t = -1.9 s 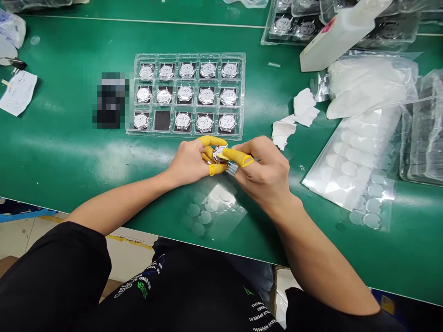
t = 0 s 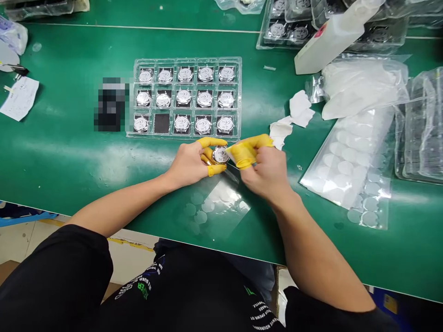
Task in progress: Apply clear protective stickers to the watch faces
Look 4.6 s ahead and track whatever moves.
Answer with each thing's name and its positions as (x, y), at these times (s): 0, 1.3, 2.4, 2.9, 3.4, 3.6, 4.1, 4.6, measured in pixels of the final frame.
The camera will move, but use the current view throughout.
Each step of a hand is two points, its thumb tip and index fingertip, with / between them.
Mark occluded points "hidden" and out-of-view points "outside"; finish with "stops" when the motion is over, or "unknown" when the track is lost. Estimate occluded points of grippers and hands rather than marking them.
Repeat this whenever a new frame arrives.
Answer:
silver watch case: (220, 155) (220, 151) hidden (161, 124) stops
silver watch case: (141, 124) (141, 124) (140, 127) (143, 111) (223, 155) (223, 156) (223, 151) (220, 153)
yellow and white scraper card: (237, 153) (245, 163) hidden (251, 157) stops
small white wiping cloth: (280, 132) (280, 132) (280, 132) (280, 132) (280, 132) (280, 132) (281, 134) (240, 161)
left hand: (223, 170)/(226, 146) (224, 169)/(226, 144) (225, 165)/(220, 159) (218, 163)/(222, 152) (227, 172)/(225, 145) (223, 171)/(224, 146) (225, 168)/(223, 140) (222, 170)/(223, 144)
right hand: (235, 151)/(250, 160) (239, 156)/(237, 158) (146, 125)/(152, 120) (146, 124)/(151, 105) (216, 161)/(228, 138) (216, 158)/(226, 145) (276, 126)/(282, 125) (230, 156)/(220, 156)

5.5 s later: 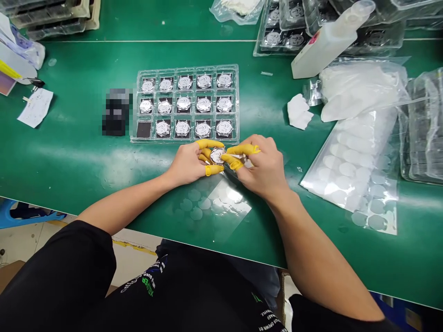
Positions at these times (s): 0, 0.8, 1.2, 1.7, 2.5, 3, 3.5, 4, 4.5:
small white wiping cloth: (239, 160) (236, 157) (234, 156) (236, 164) (237, 166) (272, 135) stops
small clear sheet of round stickers: (215, 205) (215, 205) (215, 205) (215, 205) (215, 205) (215, 205) (224, 200) stops
right hand: (226, 152)/(226, 152) (231, 158)/(221, 160) (227, 152)/(225, 151) (223, 155)/(223, 155) (223, 157)/(222, 157) (251, 136)/(253, 129) (239, 159)/(242, 160) (237, 163)/(241, 157) (247, 161)/(246, 161)

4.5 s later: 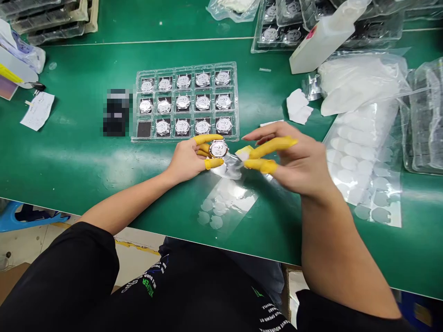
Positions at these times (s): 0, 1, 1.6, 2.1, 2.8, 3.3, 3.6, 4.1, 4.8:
yellow and white scraper card: (244, 154) (244, 154) (244, 154) (244, 154) (230, 150) (228, 147) (226, 156) (231, 150) hidden
right hand: (248, 157)/(247, 157) (219, 151)/(225, 152) (220, 152)/(225, 152) (238, 139)/(244, 133) (222, 150)/(226, 155) (223, 144)/(229, 161) (218, 156)/(223, 160) (222, 147)/(227, 161) (217, 166)/(219, 161)

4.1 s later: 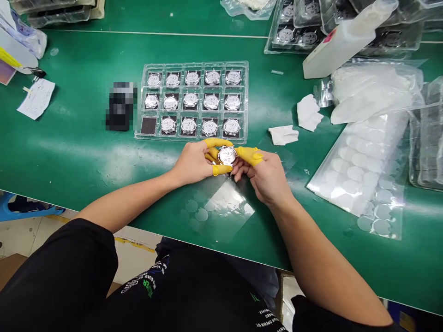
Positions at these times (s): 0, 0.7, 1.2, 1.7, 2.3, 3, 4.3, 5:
silver watch case: (227, 156) (226, 156) (228, 158) (138, 127) (143, 127) (148, 127) stops
silver watch case: (152, 101) (152, 101) (152, 101) hidden hidden (147, 106) (244, 153) (240, 158)
left hand: (227, 171)/(231, 146) (231, 173)/(231, 147) (227, 171)/(235, 146) (222, 152)/(224, 146) (222, 153)/(225, 146) (223, 153)/(228, 143) (229, 172)/(232, 139) (238, 175)/(228, 155)
right hand: (231, 150)/(233, 164) (223, 169)/(225, 163) (227, 163)/(234, 153) (144, 123)/(142, 117) (145, 130)/(139, 123) (149, 108)/(151, 100) (232, 159)/(254, 142) (227, 163)/(246, 141)

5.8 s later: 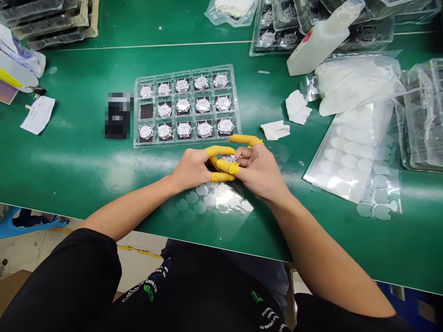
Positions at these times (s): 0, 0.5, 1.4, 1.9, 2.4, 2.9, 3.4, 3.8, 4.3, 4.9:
silver watch case: (228, 161) (222, 154) (221, 154) (219, 155) (221, 156) (220, 153) (222, 155) (220, 156) (220, 148) (220, 146)
small white wiping cloth: (275, 130) (276, 129) (243, 156) (236, 154) (241, 161) (246, 154) (243, 149) (234, 161) (245, 149) (263, 132)
left hand: (231, 179)/(232, 154) (225, 170)/(226, 144) (224, 168)/(224, 145) (223, 170)/(225, 147) (224, 169)/(225, 146) (223, 168)/(224, 146) (224, 170)/(225, 147) (224, 170)/(226, 147) (227, 165)/(224, 140) (230, 162)/(222, 136)
right hand: (215, 168)/(229, 142) (264, 127)/(274, 123) (227, 150)/(229, 152) (227, 150)/(229, 152) (226, 150)/(229, 151) (228, 149)/(231, 151) (231, 148)/(233, 150) (228, 149)/(230, 151) (245, 150)/(245, 142) (229, 164)/(232, 147)

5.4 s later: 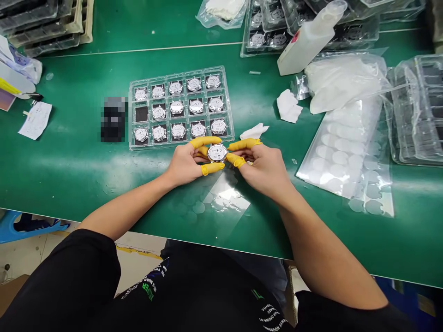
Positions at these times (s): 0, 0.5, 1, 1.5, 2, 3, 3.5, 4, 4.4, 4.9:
silver watch case: (217, 152) (218, 152) (217, 153) (220, 160) stops
yellow and white scraper card: hidden hidden hidden hidden (245, 160) (245, 160) (245, 160) (245, 160) (245, 160) (274, 144)
left hand: (224, 170)/(220, 142) (222, 170)/(220, 142) (223, 170)/(220, 143) (222, 178)/(225, 151) stops
right hand: (227, 158)/(225, 152) (225, 159)/(225, 151) (232, 159)/(230, 157) (241, 147)/(238, 149) (232, 152)/(235, 152) (222, 159)/(225, 158) (221, 157)/(224, 158) (277, 119)/(273, 132) (243, 149)/(251, 148) (261, 154)/(279, 159)

